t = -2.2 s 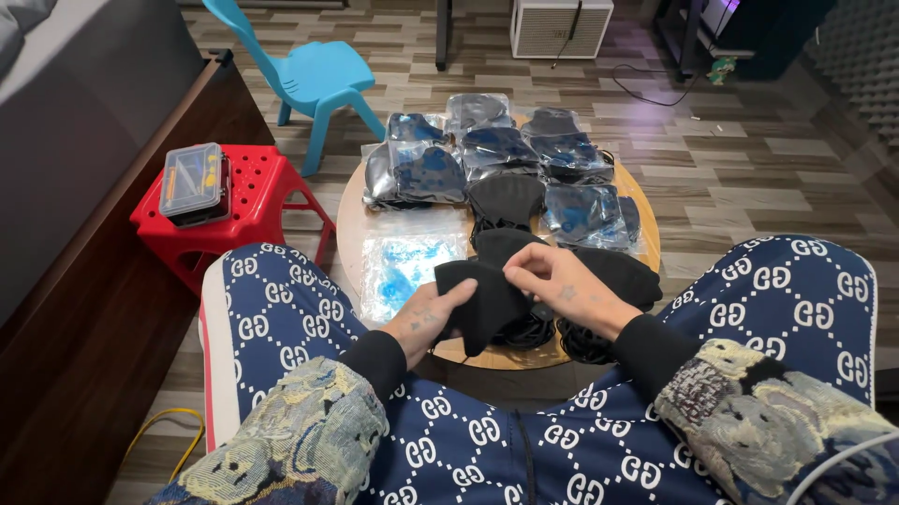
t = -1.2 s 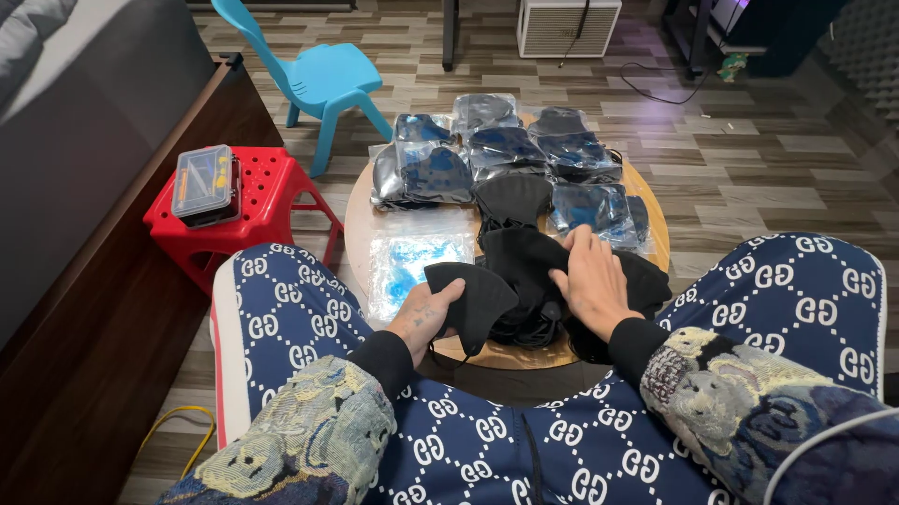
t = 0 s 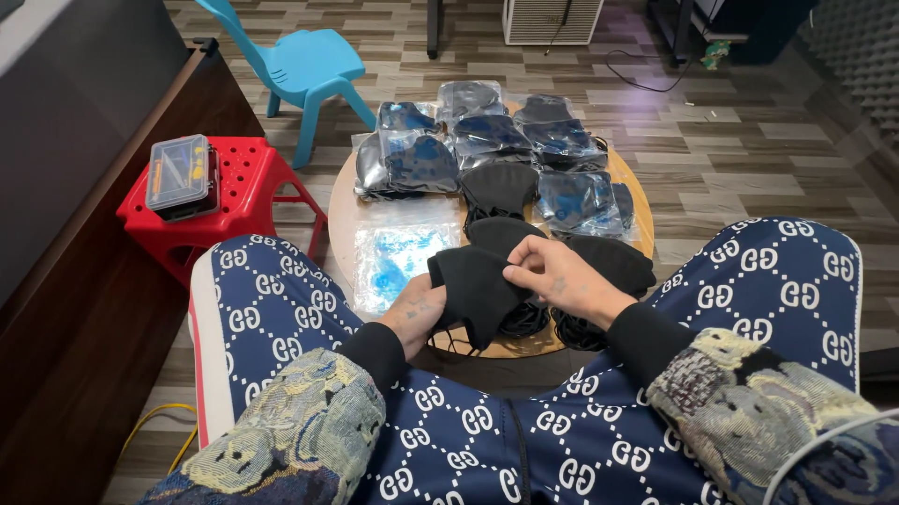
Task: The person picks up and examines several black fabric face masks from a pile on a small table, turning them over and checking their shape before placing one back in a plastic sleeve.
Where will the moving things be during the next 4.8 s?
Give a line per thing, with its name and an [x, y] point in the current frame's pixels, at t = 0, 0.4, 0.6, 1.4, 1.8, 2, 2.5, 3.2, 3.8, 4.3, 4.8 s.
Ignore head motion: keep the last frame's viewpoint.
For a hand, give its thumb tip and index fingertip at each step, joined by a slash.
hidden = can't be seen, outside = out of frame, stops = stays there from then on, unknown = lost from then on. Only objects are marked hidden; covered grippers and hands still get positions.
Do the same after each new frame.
bunch of black fabric face masks: [469, 296] [478, 294] [481, 296] [490, 289] [488, 291] [482, 292] [464, 289] [463, 290] [445, 274] [468, 292] [478, 290]
black fabric face mask: hidden hidden hidden hidden hidden [506, 247] [506, 247] [508, 253] [529, 253] [480, 287] [481, 289]
left hand: [480, 269]/[473, 279] [453, 235]/[470, 267] [472, 249]/[469, 272] [445, 237]/[465, 239] [473, 249]/[483, 268] [472, 271]/[471, 289] [451, 265]/[445, 282] [456, 264]/[446, 280] [430, 254]/[427, 270] [480, 261]/[479, 280] [463, 249]/[461, 273]
right hand: [508, 276]/[510, 271] [507, 271]/[513, 267] [506, 266]/[507, 264] [505, 257]/[496, 273] [504, 256]/[497, 271] [503, 258]/[499, 267] [526, 277]/[534, 243] [538, 258]/[550, 240] [564, 225]/[555, 219] [507, 267]/[517, 265] [503, 261]/[505, 264]

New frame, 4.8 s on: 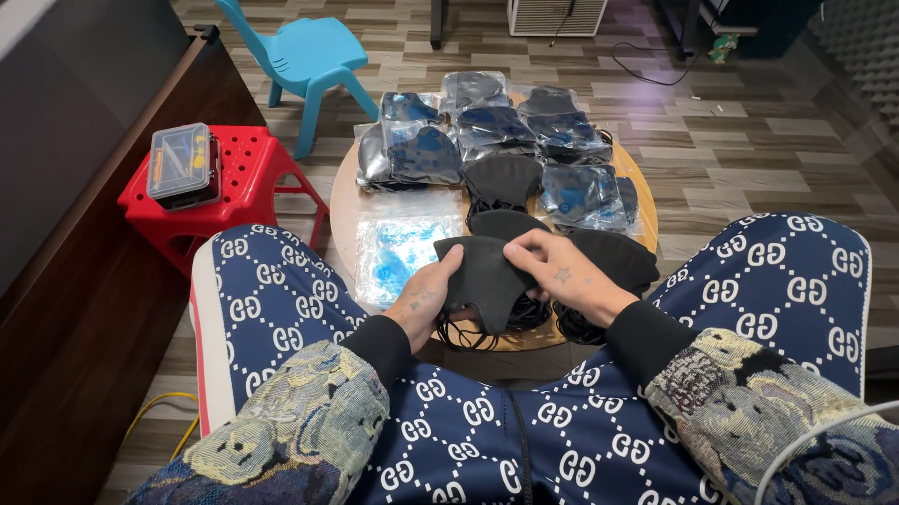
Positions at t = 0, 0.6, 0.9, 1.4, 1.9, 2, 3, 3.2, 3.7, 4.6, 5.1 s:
bunch of black fabric face masks: [482, 281] [492, 277] [491, 281] [465, 279] [467, 283] [467, 283] [464, 282] [457, 276] [472, 286] [485, 278] [488, 279]
black fabric face mask: hidden hidden hidden [509, 241] [509, 241] [509, 241] [520, 239] [536, 224] [480, 280] hidden hidden
left hand: [468, 238]/[466, 264] [449, 229]/[468, 226] [471, 238]/[483, 247] [454, 254]/[447, 273] [459, 256]/[451, 271] [460, 255]/[451, 271] [458, 255]/[449, 270] [447, 250]/[439, 267] [469, 254]/[462, 269] [446, 226]/[462, 239] [441, 228]/[463, 226]
right hand: [508, 251]/[509, 255] [510, 248]/[504, 269] [507, 250]/[504, 269] [524, 261]/[528, 248] [530, 270]/[547, 229] [530, 269]/[550, 228] [554, 225]/[555, 220] [580, 211]/[573, 206] [512, 262]/[508, 257] [510, 249]/[505, 260] [505, 249]/[498, 269]

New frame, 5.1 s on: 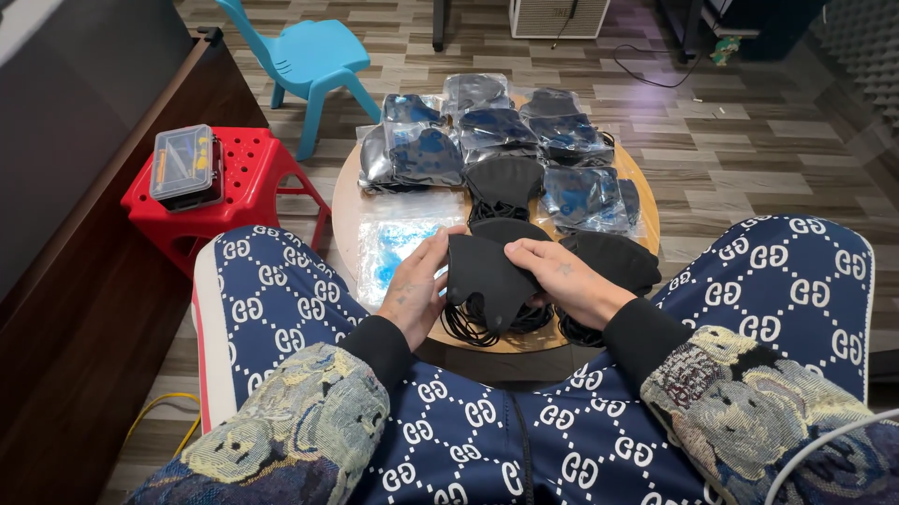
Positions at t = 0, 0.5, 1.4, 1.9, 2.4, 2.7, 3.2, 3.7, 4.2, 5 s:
bunch of black fabric face masks: [490, 279] [475, 278] [474, 280] [447, 267] [469, 284] [477, 280] [484, 280] [492, 274] [490, 280] [473, 279]
black fabric face mask: hidden [510, 243] [510, 243] [538, 245] [480, 277] [485, 276] hidden hidden hidden hidden
left hand: [444, 228]/[465, 226] [465, 255]/[463, 273] [460, 257]/[454, 270] [430, 249]/[425, 260] [472, 251]/[470, 263] [474, 242]/[477, 260] [466, 245]/[471, 264] [448, 230]/[466, 220] [481, 256]/[480, 260] [459, 261]/[449, 267]
right hand: [507, 249]/[500, 270] [509, 249]/[509, 257] [538, 247]/[551, 230] [572, 215]/[565, 216] [508, 257]/[510, 253] [513, 256]/[519, 256] [506, 254]/[506, 265] [509, 247]/[504, 268] [506, 252]/[505, 267] [526, 271]/[541, 231]

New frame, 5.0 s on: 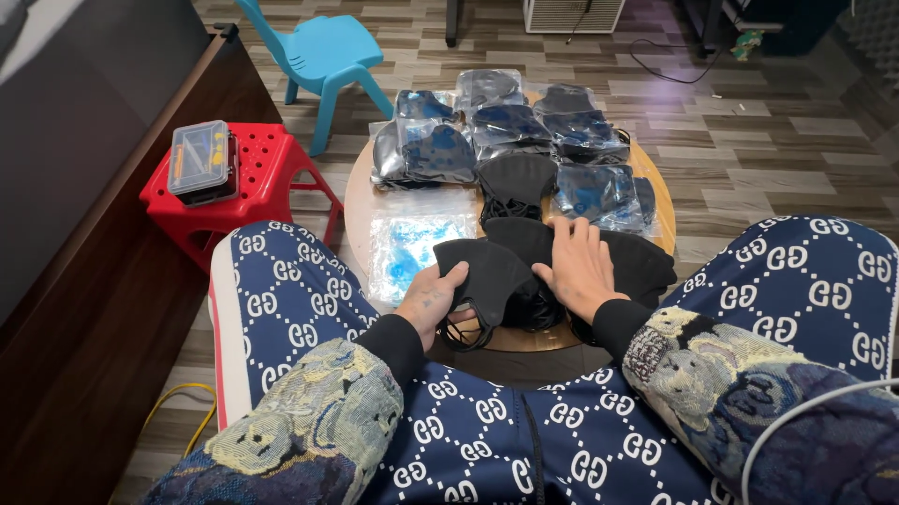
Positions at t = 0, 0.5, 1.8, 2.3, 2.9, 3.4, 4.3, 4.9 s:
bunch of black fabric face masks: [485, 275] [482, 272] [496, 274] [504, 271] [503, 271] [492, 275] [486, 276] [467, 264]
black fabric face mask: [521, 244] [529, 236] [503, 271] hidden hidden hidden hidden hidden
black fabric face mask: hidden hidden hidden hidden hidden [520, 240] [520, 240] [567, 233]
left hand: [471, 257]/[461, 263] [469, 252]/[457, 261] [477, 232]/[487, 254] [461, 225]/[476, 232] [461, 226]/[479, 227] [482, 257]/[475, 268] [469, 256]/[459, 267] [449, 245]/[446, 258]
right hand: [539, 268]/[554, 228] [556, 219]/[559, 208] [524, 253]/[533, 254] [527, 242]/[524, 263] [520, 243]/[517, 266] [516, 249]/[517, 259] [545, 261]/[559, 238] [593, 214]/[594, 208]

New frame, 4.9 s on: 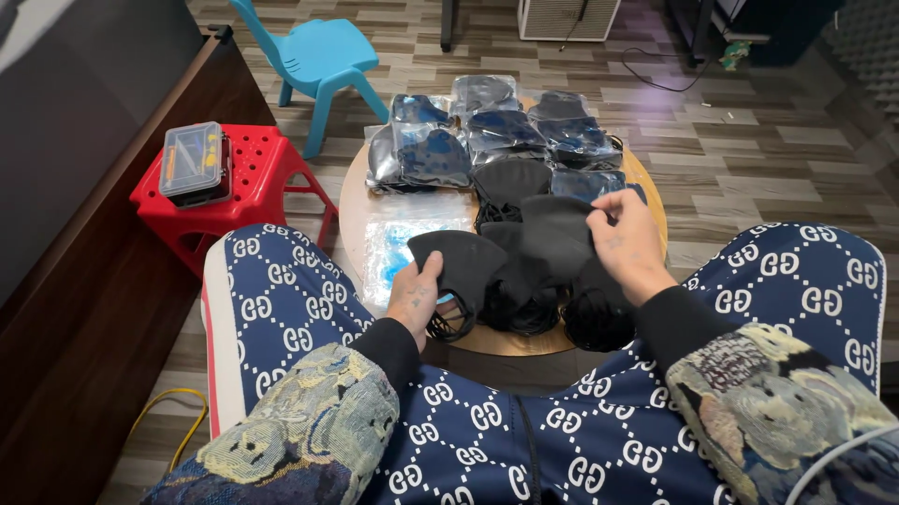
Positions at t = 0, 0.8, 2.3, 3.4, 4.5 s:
bunch of black fabric face masks: [461, 265] [490, 280] [499, 277] [473, 280] [480, 284]
black fabric face mask: [560, 234] [498, 277] hidden hidden hidden
black fabric face mask: hidden hidden hidden [517, 249] [491, 278]
left hand: [443, 247]/[440, 259] [487, 241]/[488, 262] [483, 244]/[489, 252] [461, 261]/[448, 270] [482, 253]/[470, 261]
right hand: [585, 216]/[586, 211] [518, 262]/[524, 259] [513, 250]/[511, 267] [535, 269]/[552, 238] [523, 267]/[520, 258]

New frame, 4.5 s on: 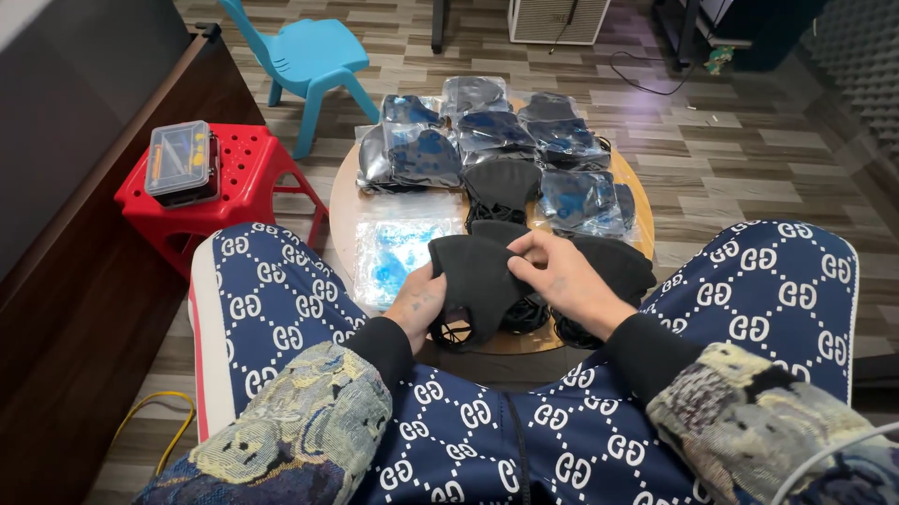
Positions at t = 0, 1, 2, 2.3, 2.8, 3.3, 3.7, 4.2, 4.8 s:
bunch of black fabric face masks: [469, 283] [486, 282] [490, 276] [473, 274] [459, 271] [457, 269] [449, 262] [478, 282] [485, 281]
black fabric face mask: hidden hidden hidden [503, 245] [503, 245] [504, 241] [514, 274] [491, 275] [489, 279]
left hand: [471, 253]/[459, 261] [476, 250]/[472, 260] [462, 235]/[471, 249] [461, 261]/[456, 271] [445, 256]/[437, 268] [442, 254]/[434, 267] [435, 251]/[431, 265] [480, 262]/[473, 270] [474, 251]/[469, 266]
right hand: [512, 266]/[509, 258] [507, 255]/[503, 272] [506, 249]/[502, 269] [509, 248]/[510, 259] [513, 272]/[528, 236] [527, 242]/[537, 229] [542, 245]/[535, 242] [509, 263]/[516, 256] [506, 254]/[509, 257]

